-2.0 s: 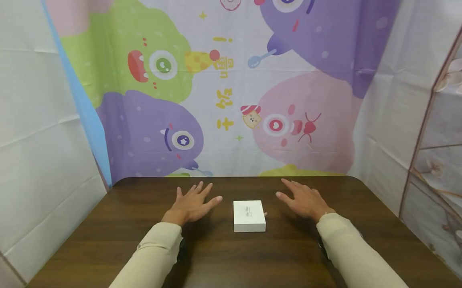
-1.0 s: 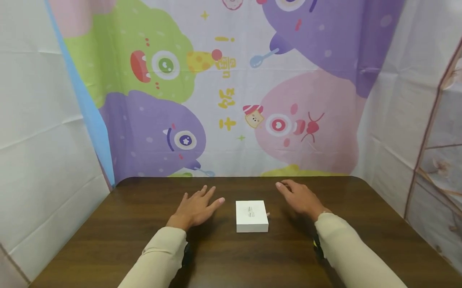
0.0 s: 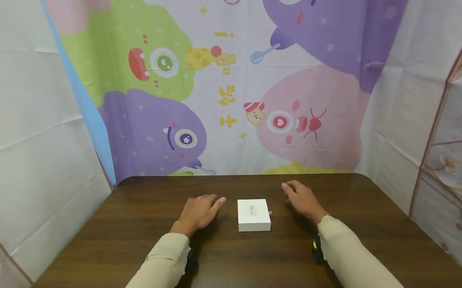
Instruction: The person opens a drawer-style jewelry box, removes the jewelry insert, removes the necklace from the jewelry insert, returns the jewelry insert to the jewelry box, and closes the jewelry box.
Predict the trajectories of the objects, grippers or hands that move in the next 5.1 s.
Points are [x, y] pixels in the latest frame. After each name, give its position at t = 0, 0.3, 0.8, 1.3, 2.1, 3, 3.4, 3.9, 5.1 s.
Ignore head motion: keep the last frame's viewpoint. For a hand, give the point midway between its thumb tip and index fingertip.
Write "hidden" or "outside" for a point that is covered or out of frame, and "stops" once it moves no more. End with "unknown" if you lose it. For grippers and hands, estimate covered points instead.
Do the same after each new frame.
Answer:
left hand: [219, 194] [219, 197] [219, 200] [222, 202] [228, 203] [230, 207] [232, 207] [234, 207] [237, 209]
right hand: [279, 182] [278, 184] [269, 189] [269, 192] [266, 194] [263, 197] [266, 195] [266, 195] [265, 199]

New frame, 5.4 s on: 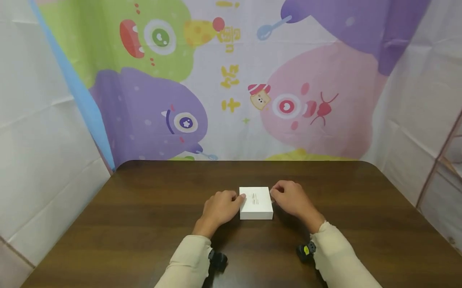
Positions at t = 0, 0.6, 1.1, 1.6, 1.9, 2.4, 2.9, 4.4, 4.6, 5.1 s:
right hand: [268, 189] [268, 190] [269, 191] [268, 194] [268, 196] [268, 199] [268, 201] [271, 200] stops

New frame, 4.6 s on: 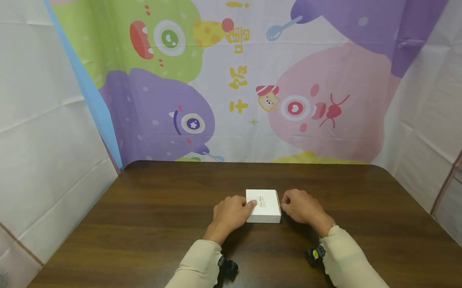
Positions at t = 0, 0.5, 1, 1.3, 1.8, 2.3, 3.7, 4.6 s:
right hand: [279, 203] [281, 203] [281, 203] [282, 203] [284, 203] [285, 204] [288, 204] [291, 203]

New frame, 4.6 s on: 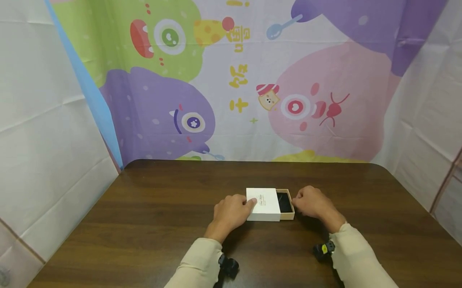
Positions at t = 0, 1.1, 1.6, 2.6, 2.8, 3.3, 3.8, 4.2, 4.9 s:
right hand: [291, 202] [295, 200] [297, 200] [300, 200] stops

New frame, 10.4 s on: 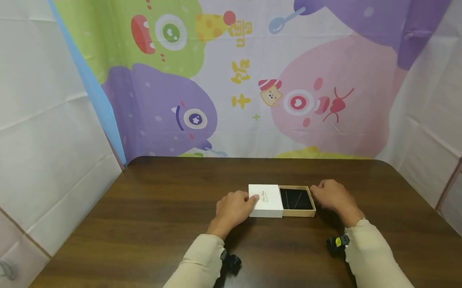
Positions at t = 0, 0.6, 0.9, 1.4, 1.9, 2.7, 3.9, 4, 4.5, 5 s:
right hand: [310, 190] [309, 188] [308, 186] [303, 189] [300, 192] [298, 196] [302, 203] stops

